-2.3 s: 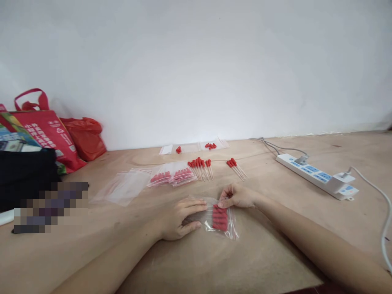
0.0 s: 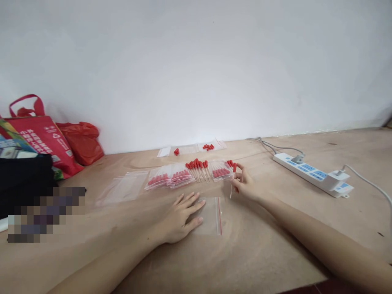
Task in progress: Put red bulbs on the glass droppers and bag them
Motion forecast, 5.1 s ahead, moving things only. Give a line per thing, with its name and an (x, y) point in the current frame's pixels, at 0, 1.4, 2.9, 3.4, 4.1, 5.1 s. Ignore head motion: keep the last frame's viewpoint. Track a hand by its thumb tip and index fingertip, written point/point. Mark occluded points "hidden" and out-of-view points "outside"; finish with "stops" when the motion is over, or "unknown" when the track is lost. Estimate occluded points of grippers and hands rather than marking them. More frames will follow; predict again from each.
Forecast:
clear zip bag: (205, 216) (207, 204) stops
glass dropper with red bulb: (233, 178) (216, 195) (207, 208) stops
glass dropper with red bulb: hidden hidden (234, 181) (236, 179) (221, 190) (207, 204)
left hand: (202, 220)/(207, 203) (198, 216)/(202, 203) (195, 217)/(199, 209) (193, 216)/(192, 214) (194, 217)/(198, 203) (193, 216)/(192, 214)
right hand: (229, 179)/(234, 164) (219, 195)/(224, 191) (233, 179)/(235, 165) (235, 176)/(240, 166) (224, 184)/(230, 182) (231, 167)/(234, 165)

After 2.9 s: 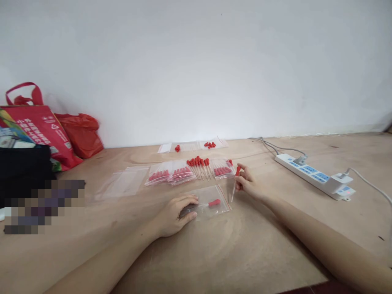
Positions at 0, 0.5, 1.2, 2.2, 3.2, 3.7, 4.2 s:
glass dropper with red bulb: (236, 180) (237, 177) (223, 188) (208, 202) stops
glass dropper with red bulb: hidden hidden hidden (235, 164) (235, 178) (217, 190) (206, 197)
left hand: (196, 214)/(200, 206) (195, 213)/(193, 211) (195, 213)/(199, 200) (194, 213)/(193, 211) (195, 214)/(199, 205) (195, 213)/(200, 198) (196, 213)/(201, 204)
right hand: (235, 177)/(237, 163) (237, 175)/(243, 165) (226, 182)/(231, 181) (232, 165)/(236, 163) (235, 174)/(240, 168) (222, 184)/(226, 184) (233, 168)/(233, 167)

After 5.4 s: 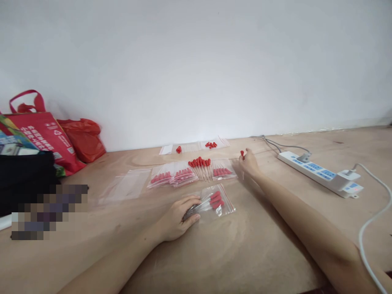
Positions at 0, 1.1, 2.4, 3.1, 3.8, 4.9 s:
glass dropper with red bulb: (243, 161) (222, 186) (210, 193) (205, 195) stops
glass dropper with red bulb: hidden hidden (210, 168) (210, 168) (208, 166) (233, 177)
right hand: (240, 159)/(242, 153) (224, 181)/(230, 178) (218, 189)/(217, 188) (218, 169)/(216, 166) (206, 164)/(208, 160) (230, 175)/(238, 166)

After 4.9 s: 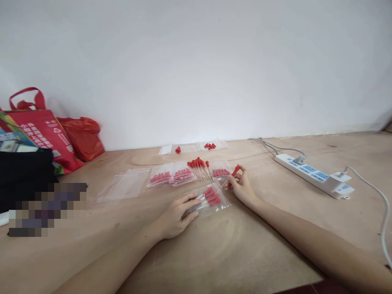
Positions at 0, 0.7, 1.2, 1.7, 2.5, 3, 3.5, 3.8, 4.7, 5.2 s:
clear zip bag: (208, 199) (208, 200) (207, 201) (213, 206) (229, 169) (231, 171) (234, 170) stops
glass dropper with red bulb: (231, 177) (225, 185) (209, 194) hidden hidden hidden hidden hidden hidden hidden
glass dropper with red bulb: hidden hidden hidden hidden hidden (209, 169) (207, 167) (207, 167) (232, 182) (229, 186)
left hand: (195, 213)/(203, 202) (196, 213)/(202, 200) (196, 213)/(202, 198) (198, 220)/(207, 205) (192, 203)/(195, 188) (145, 179)/(135, 172) unknown
right hand: (228, 175)/(236, 166) (225, 180)/(231, 178) (216, 195)/(217, 195) (216, 192)/(220, 189) (240, 162)/(241, 167) (235, 170)/(236, 166) (206, 170)/(207, 170) (209, 170)/(210, 169) (228, 181)/(237, 167) (233, 177)/(236, 177)

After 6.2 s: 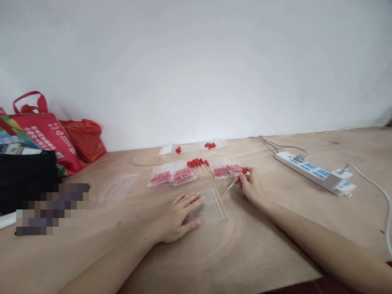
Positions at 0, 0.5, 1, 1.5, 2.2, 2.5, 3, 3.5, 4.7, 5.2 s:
clear zip bag: (208, 207) (207, 206) (207, 205) (207, 205) (210, 201) (210, 199) stops
glass dropper with red bulb: (235, 180) (230, 185) (213, 200) (207, 208) (208, 204) stops
glass dropper with red bulb: hidden hidden hidden hidden hidden hidden (198, 165) (203, 158) (212, 194) (205, 199)
right hand: (239, 173)/(242, 171) (233, 178)/(236, 177) (218, 199)/(221, 196) (213, 208)/(216, 203) (219, 201)/(215, 204) (224, 195)/(219, 199) (195, 169)/(195, 169) (206, 161)/(205, 152) (217, 189)/(220, 191) (213, 170)/(211, 169)

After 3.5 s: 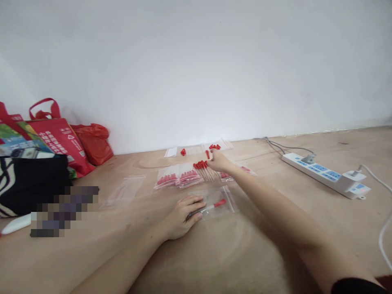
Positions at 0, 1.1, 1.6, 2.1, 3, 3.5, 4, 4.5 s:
glass dropper with red bulb: (209, 160) (219, 196) (213, 201) stops
glass dropper with red bulb: hidden (215, 170) (215, 170) (207, 166) (223, 188) (215, 195) (212, 197) (212, 197)
left hand: (201, 215)/(208, 206) (202, 213)/(206, 197) (201, 213)/(207, 202) (201, 214)/(207, 203) (201, 213)/(206, 197) (201, 212)/(207, 196) (200, 214)/(210, 206) (200, 215)/(208, 208)
right hand: (212, 163)/(211, 154) (225, 191)/(228, 193) (220, 171)/(218, 171) (204, 165)/(205, 164) (230, 178)/(233, 178) (221, 191)/(224, 193) (212, 171)/(210, 169) (211, 168)/(210, 161)

